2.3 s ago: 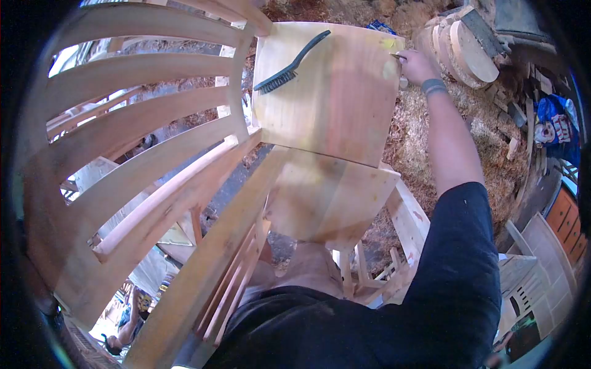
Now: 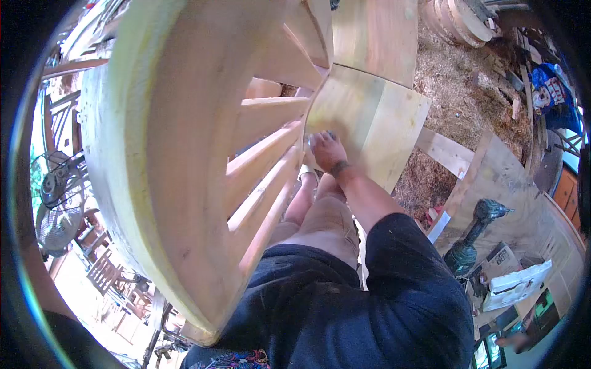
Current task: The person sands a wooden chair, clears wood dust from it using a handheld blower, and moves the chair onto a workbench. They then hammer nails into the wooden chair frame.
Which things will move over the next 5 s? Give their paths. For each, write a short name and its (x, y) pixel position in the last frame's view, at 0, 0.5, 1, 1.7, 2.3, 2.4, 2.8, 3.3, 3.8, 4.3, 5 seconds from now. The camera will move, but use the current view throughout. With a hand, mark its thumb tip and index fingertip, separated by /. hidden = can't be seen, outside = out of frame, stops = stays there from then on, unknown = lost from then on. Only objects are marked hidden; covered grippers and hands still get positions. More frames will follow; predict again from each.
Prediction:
small metal putty scraper: hidden hidden hidden (373, 199) (447, 358) hidden hidden (73, 329) hidden hidden hidden
wide dark scraper with yellow putty: hidden hidden hidden hidden hidden (96, 343) (101, 366) outside outside (53, 307) outside

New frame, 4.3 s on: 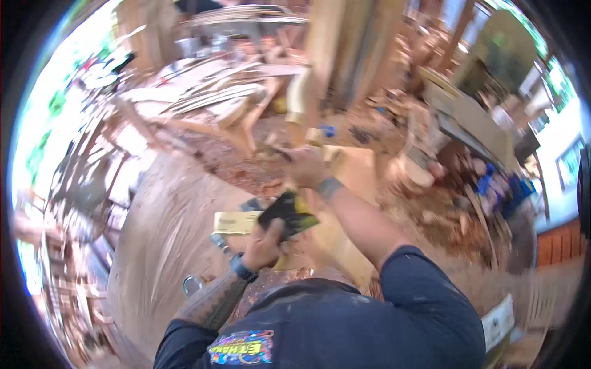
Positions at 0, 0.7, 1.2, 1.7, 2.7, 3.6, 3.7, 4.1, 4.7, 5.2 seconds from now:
small metal putty scraper: (280, 153) (282, 141) (210, 301) (201, 336) (143, 314) (194, 261) (200, 261) (199, 265) (218, 291) (203, 298)
wide dark scraper with yellow putty: (288, 216) (224, 272) (209, 363) outside (129, 341) (182, 302) (182, 297) (184, 290) (183, 298) (186, 304)
left hand: (279, 221)/(291, 214) (232, 261)/(241, 249) (216, 352)/(214, 337) outside/(189, 365) (137, 335)/(138, 325) (188, 300)/(192, 295) (187, 295)/(190, 291) (190, 290)/(195, 285) (190, 300)/(202, 292) (229, 335)/(240, 333)
right hand: (281, 162)/(280, 157) (287, 144)/(297, 149) (210, 301)/(211, 297) (200, 336)/(199, 334) (150, 321)/(133, 313) (193, 256)/(194, 261) (198, 256)/(198, 261) (193, 257)/(192, 262) (216, 284)/(220, 285) (201, 289)/(205, 285)

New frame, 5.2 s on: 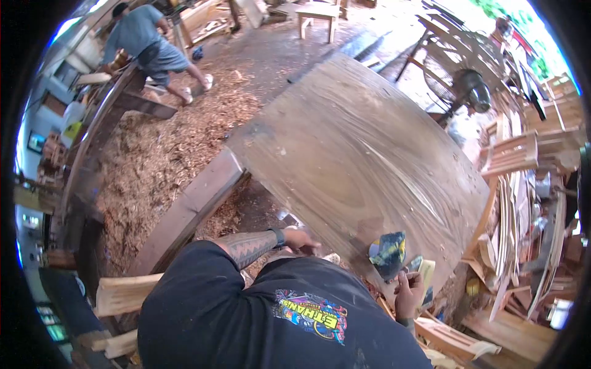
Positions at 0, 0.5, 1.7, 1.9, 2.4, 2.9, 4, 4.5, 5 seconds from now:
left hand: (319, 247)/(315, 253) (261, 248)/(270, 247) (161, 213)/(163, 216) (165, 211)/(166, 213) (171, 128)/(173, 132) (185, 85)/(183, 91) (214, 35)/(212, 40) (223, 19)/(222, 23) (249, 3)/(247, 5)
right hand: (401, 273)/(403, 279) (308, 231)/(311, 228) (236, 126)/(246, 125) (235, 127)/(245, 124) (249, 92)/(256, 97) (268, 76)/(274, 80) (280, 25)/(279, 27) outside/(269, 1) (280, 6)/(283, 9)

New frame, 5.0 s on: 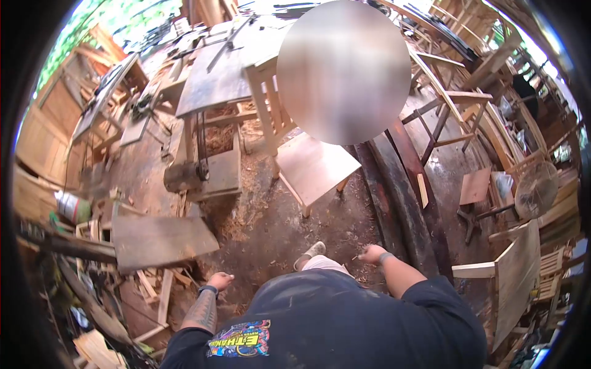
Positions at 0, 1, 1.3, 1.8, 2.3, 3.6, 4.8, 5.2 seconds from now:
left hand: (235, 275)/(232, 279) (348, 69)/(357, 68) (360, 152)/(365, 155) (320, 262)/(327, 262) (300, 310)/(304, 308) (246, 348)/(241, 335) (269, 355)/(267, 350) (279, 358)/(281, 356)
right hand: (358, 261)/(362, 257) (311, 305)/(306, 313) (276, 310)/(271, 312) (202, 290)/(198, 289) (200, 344)/(216, 336) outside (214, 358)/(218, 348) (221, 353)/(224, 346)

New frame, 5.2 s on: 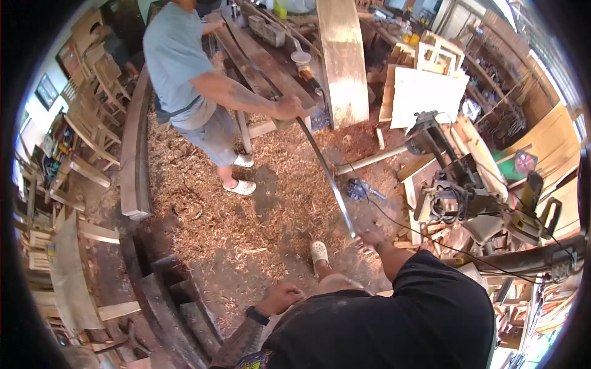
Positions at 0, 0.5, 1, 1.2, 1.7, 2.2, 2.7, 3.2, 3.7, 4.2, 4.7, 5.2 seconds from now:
blue corded handheld blower: (357, 189) (357, 189) (357, 189) (357, 189) (357, 189) (357, 188) (321, 208) (266, 228) (249, 266) (228, 310) (292, 285) (386, 205)
long thin saw blade: (297, 118) (297, 118) (297, 118) (297, 118) (310, 132) (295, 146) (283, 159) (277, 80) stops
left hand: (301, 297)/(299, 294) (314, 216)/(310, 216) (363, 261)/(364, 261) (362, 264)/(364, 258) (342, 181)/(345, 182) (331, 174)/(337, 183) (330, 182)/(336, 185) (268, 252)/(263, 228) (244, 287)/(243, 273) (217, 320)/(202, 301) (263, 297)/(259, 276) (359, 209)/(349, 187)
right hand: (357, 231)/(354, 239) (353, 241)/(354, 239) (341, 215)/(345, 209) (342, 205)/(347, 201) (344, 195)/(351, 189) (354, 197)/(357, 193) (318, 213)/(322, 212) (271, 223)/(264, 229) (253, 263)/(250, 272) (361, 235)/(355, 227) (492, 171)/(498, 170) (483, 174)/(487, 174)

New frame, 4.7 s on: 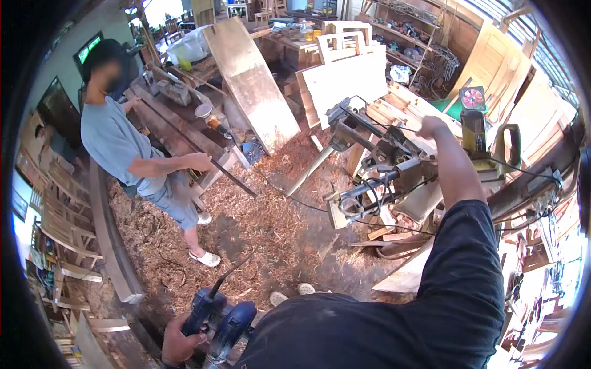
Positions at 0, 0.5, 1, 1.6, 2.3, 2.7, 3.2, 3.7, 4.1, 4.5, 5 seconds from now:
blue corded handheld blower: (224, 325) (258, 246) (273, 185) (283, 196) (302, 225) (297, 236) (261, 319) outside outside outside outside
left hand: (206, 338)/(201, 323) (224, 261)/(223, 241) (245, 200)/(238, 189) (260, 211)/(252, 203) (287, 245)/(274, 237) (284, 260)/(268, 252) (258, 338)/(246, 333) outside outside outside outside
right hand: (417, 135)/(425, 128) (415, 139)/(421, 136) (389, 119)/(392, 120) (365, 96)/(367, 95) (348, 89)/(341, 84) (331, 80)/(322, 77) (355, 71)/(351, 80) (257, 322)/(243, 326) outside outside outside

